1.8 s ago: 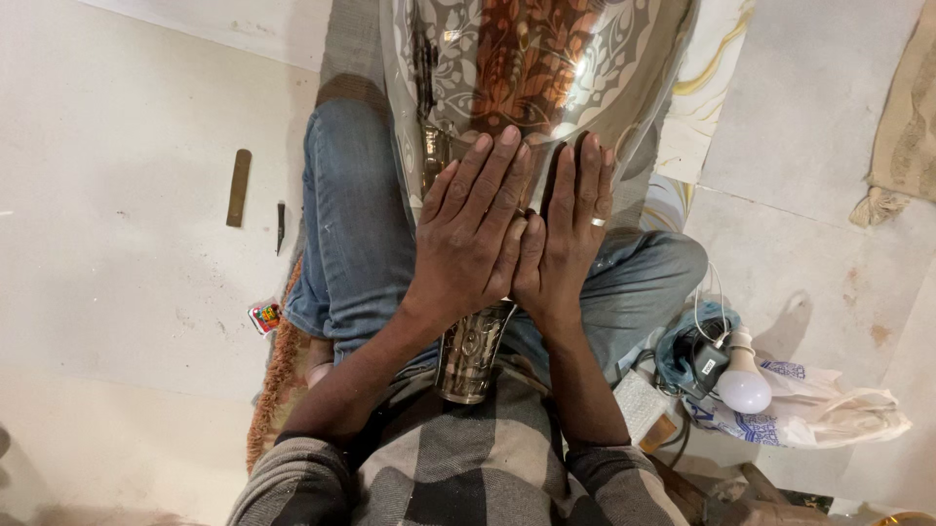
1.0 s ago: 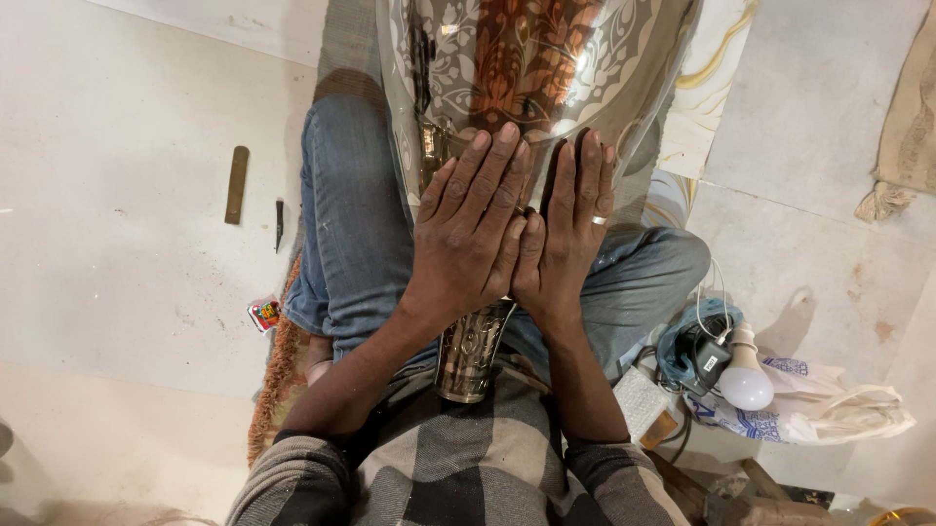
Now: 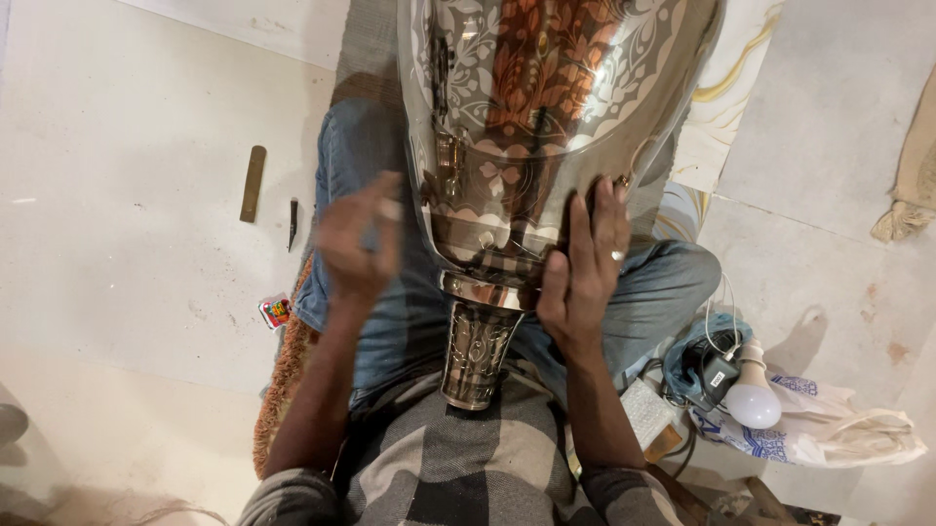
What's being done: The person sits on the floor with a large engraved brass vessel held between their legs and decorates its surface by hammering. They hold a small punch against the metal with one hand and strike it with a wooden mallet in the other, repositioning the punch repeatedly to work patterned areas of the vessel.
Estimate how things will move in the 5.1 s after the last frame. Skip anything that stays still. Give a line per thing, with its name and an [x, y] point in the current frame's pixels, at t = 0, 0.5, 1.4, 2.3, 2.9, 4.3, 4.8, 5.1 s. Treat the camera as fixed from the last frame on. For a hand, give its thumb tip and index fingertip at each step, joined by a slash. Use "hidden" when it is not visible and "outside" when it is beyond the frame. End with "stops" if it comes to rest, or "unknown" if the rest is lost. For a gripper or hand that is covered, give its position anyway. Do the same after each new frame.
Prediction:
small metal punch: [292, 222] [289, 210] [580, 232] [605, 252] [600, 271] [591, 238] [566, 241] [594, 257]
wooden mallet stick: hidden hidden [584, 282] [729, 296] [625, 339] [660, 271] [746, 251] [616, 290]
left hand: [393, 178]/[392, 153] [283, 194]/[285, 184] [534, 241]/[564, 216] [524, 242]/[585, 236] [523, 241]/[605, 255] [494, 253]/[565, 225] [478, 268]/[538, 222] [500, 251]/[571, 248]
right hand: [560, 249]/[576, 196] [549, 297]/[565, 254] [543, 331]/[561, 328] [627, 337]/[643, 354] [560, 360]/[570, 363] [661, 339]/[663, 308] [672, 311]/[680, 305] [631, 347]/[646, 333]

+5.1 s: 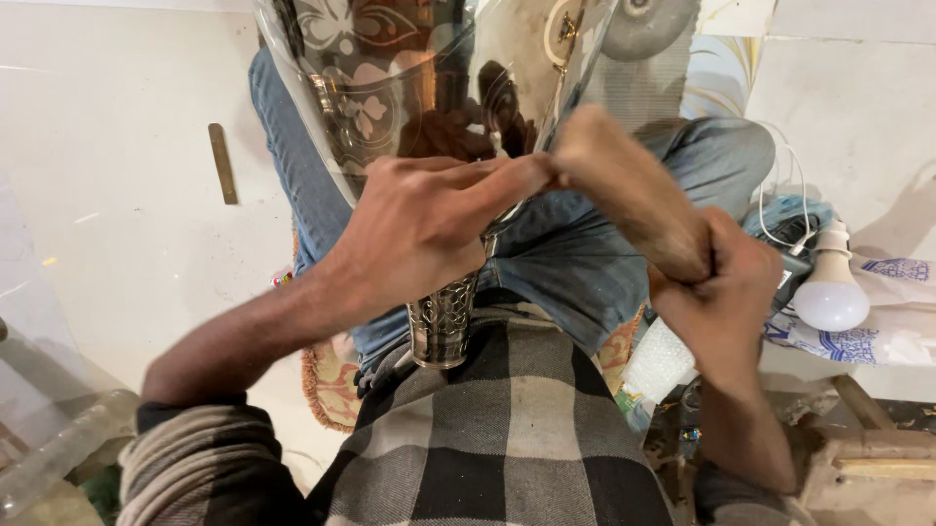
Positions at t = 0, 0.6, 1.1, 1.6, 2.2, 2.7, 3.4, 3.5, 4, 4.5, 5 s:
small metal punch: [553, 183] [550, 207] [561, 188] [562, 187] [563, 186] [554, 215] [563, 201] [557, 189] [482, 161] [562, 199] [547, 216]
wooden mallet stick: [636, 197] [701, 287] [650, 206] [626, 174] [663, 218] [640, 260] [768, 231] [650, 196] [671, 121] [662, 228] [707, 280]
left hand: [470, 188]/[546, 169] [486, 180]/[579, 180] [494, 183]/[558, 167] [454, 218]/[458, 156] [477, 183]/[545, 175] [498, 178]/[579, 188] [480, 176]/[565, 177] [456, 186]/[544, 173] [445, 185]/[458, 142] [492, 178]/[561, 176] [497, 174]/[586, 197]
right hand: [661, 261]/[678, 243] [596, 298]/[619, 297] [635, 261]/[640, 253] [740, 245]/[764, 203] [661, 261]/[681, 257] [584, 292]/[599, 290] [636, 250]/[668, 247] [647, 248]/[658, 232] [745, 216]/[772, 168] [622, 260]/[633, 264] [615, 265]/[627, 268]

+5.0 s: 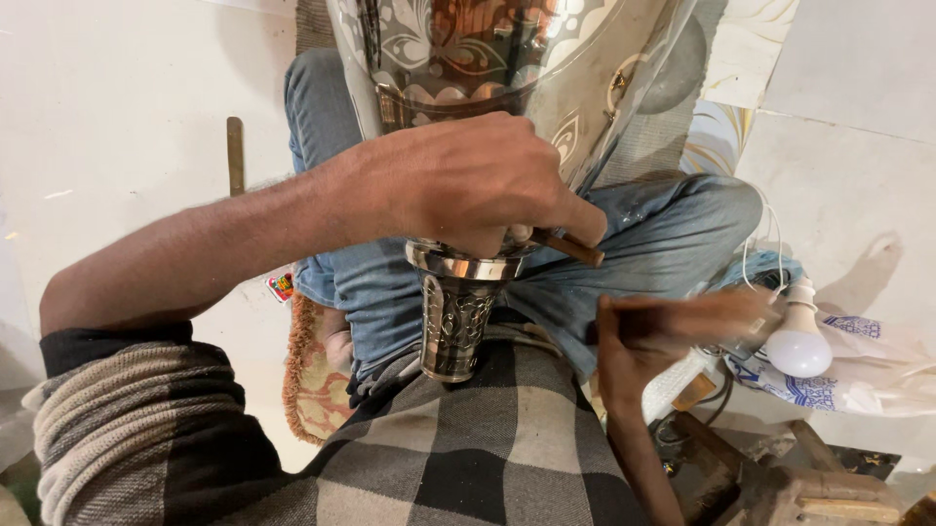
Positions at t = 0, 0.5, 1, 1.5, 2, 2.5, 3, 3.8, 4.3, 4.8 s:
small metal punch: [566, 245] [577, 235] [497, 189] [515, 200] [579, 240] [574, 259] [585, 233] [464, 192] [526, 219] [584, 244]
wooden mallet stick: [690, 320] [697, 266] [718, 137] [762, 120] [655, 264] [659, 300] [715, 258] [555, 105] [638, 203] [651, 298]
left hand: [522, 201]/[604, 232] [506, 200]/[572, 210] [467, 218]/[481, 167] [468, 216]/[503, 171] [523, 202]/[594, 215] [534, 219]/[602, 243] [502, 202]/[571, 212] [458, 198]/[453, 174] [482, 214]/[523, 190] [531, 209]/[596, 230]
right hand: [606, 298]/[618, 302] [636, 287]/[647, 293] [733, 228]/[740, 191] [686, 222]/[701, 221] [607, 302]/[619, 302] [610, 289]/[616, 305] [661, 281]/[681, 314] [664, 199]/[684, 149] [697, 274]/[706, 231] [613, 314]/[625, 316]

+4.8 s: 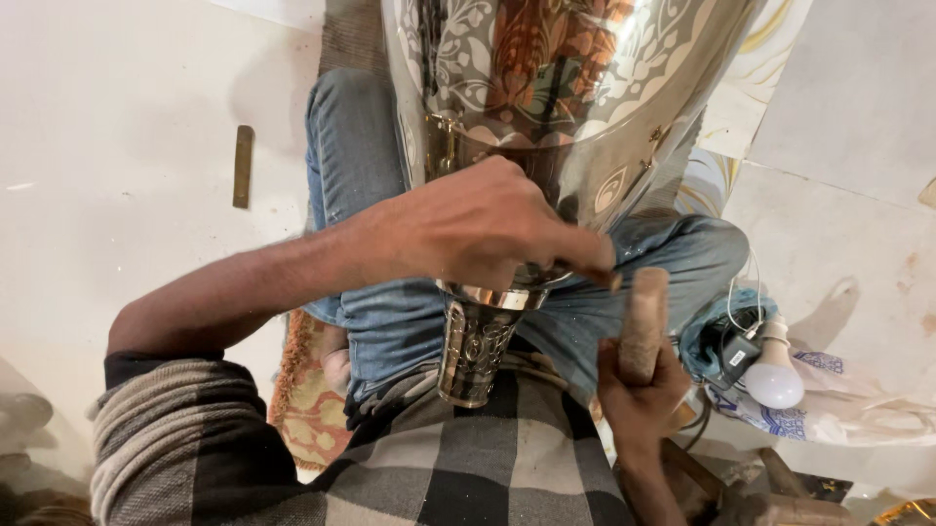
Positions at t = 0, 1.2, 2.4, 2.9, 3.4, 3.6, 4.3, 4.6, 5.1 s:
small metal punch: [597, 276] [588, 281] [497, 206] [525, 219] [585, 271] [581, 284] [591, 284] [579, 296] [583, 290]
wooden mallet stick: [642, 327] [701, 354] [585, 165] [738, 155] [672, 314] [671, 349] [694, 393] [666, 383] [640, 327]
left hand: [546, 239]/[609, 263] [535, 245]/[598, 262] [478, 222]/[497, 187] [480, 227]/[520, 199] [516, 233]/[592, 249] [544, 252]/[591, 270] [566, 250]/[613, 279] [556, 257]/[594, 285] [542, 246]/[597, 265]
right hand: [606, 341]/[617, 343] [631, 328]/[656, 332] [707, 243]/[724, 212] [702, 244]/[715, 230] [658, 349]/[684, 334] [628, 346]/[651, 349] [611, 344]/[628, 344] [609, 332]/[629, 339] [608, 331]/[625, 318]

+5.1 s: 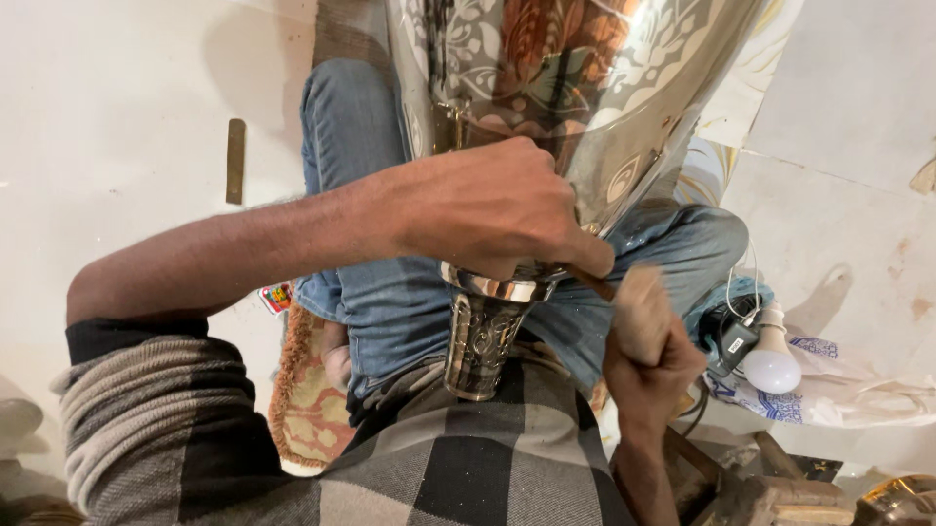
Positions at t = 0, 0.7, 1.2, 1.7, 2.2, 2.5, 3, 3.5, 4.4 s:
small metal punch: [589, 282] [589, 275] [592, 285] [509, 195] [461, 192] [427, 194] [546, 217] [572, 216] [613, 213]
wooden mallet stick: [641, 317] [667, 335] [681, 360] [726, 112] [522, 136] [813, 103] [632, 234] [614, 231] [641, 263]
left hand: [546, 237]/[603, 256] [550, 234]/[611, 271] [550, 230]/[595, 264] [479, 197]/[512, 166] [464, 197]/[469, 183] [446, 212]/[424, 167] [540, 218]/[550, 186] [507, 240]/[523, 215] [541, 208]/[618, 193]
right hand: [609, 321]/[626, 308] [601, 334]/[614, 341] [636, 318]/[640, 339] [716, 244]/[723, 192] [669, 163]/[707, 128] [714, 122]/[748, 125] [606, 293]/[645, 247] [682, 317]/[722, 266] [625, 326]/[666, 270]

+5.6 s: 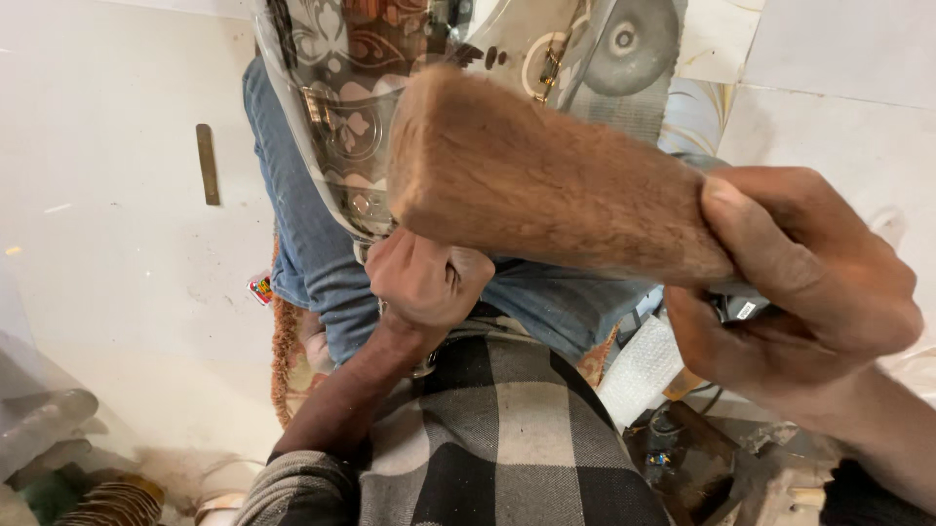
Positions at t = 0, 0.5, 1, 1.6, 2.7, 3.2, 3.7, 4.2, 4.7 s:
small metal punch: hidden hidden [509, 172] [566, 213] hidden hidden hidden hidden [543, 198]
wooden mallet stick: [563, 183] [526, 236] [609, 181] [680, 278] [588, 186] [540, 234] [524, 235] [627, 190] [600, 249]
left hand: [451, 236]/[455, 206] [460, 230]/[450, 223] [466, 223]/[495, 161] [483, 198]/[551, 190] [443, 232]/[444, 170] [437, 221]/[430, 195] [442, 227]/[434, 209] [450, 231]/[461, 170] [497, 184]/[547, 176]
right hand: [690, 257]/[659, 201] [655, 267]/[629, 238] [686, 282]/[694, 199] [609, 305]/[641, 291] [672, 251]/[660, 181] [674, 270]/[609, 215] [639, 269]/[574, 226] [694, 271]/[708, 187] [578, 314]/[616, 258]

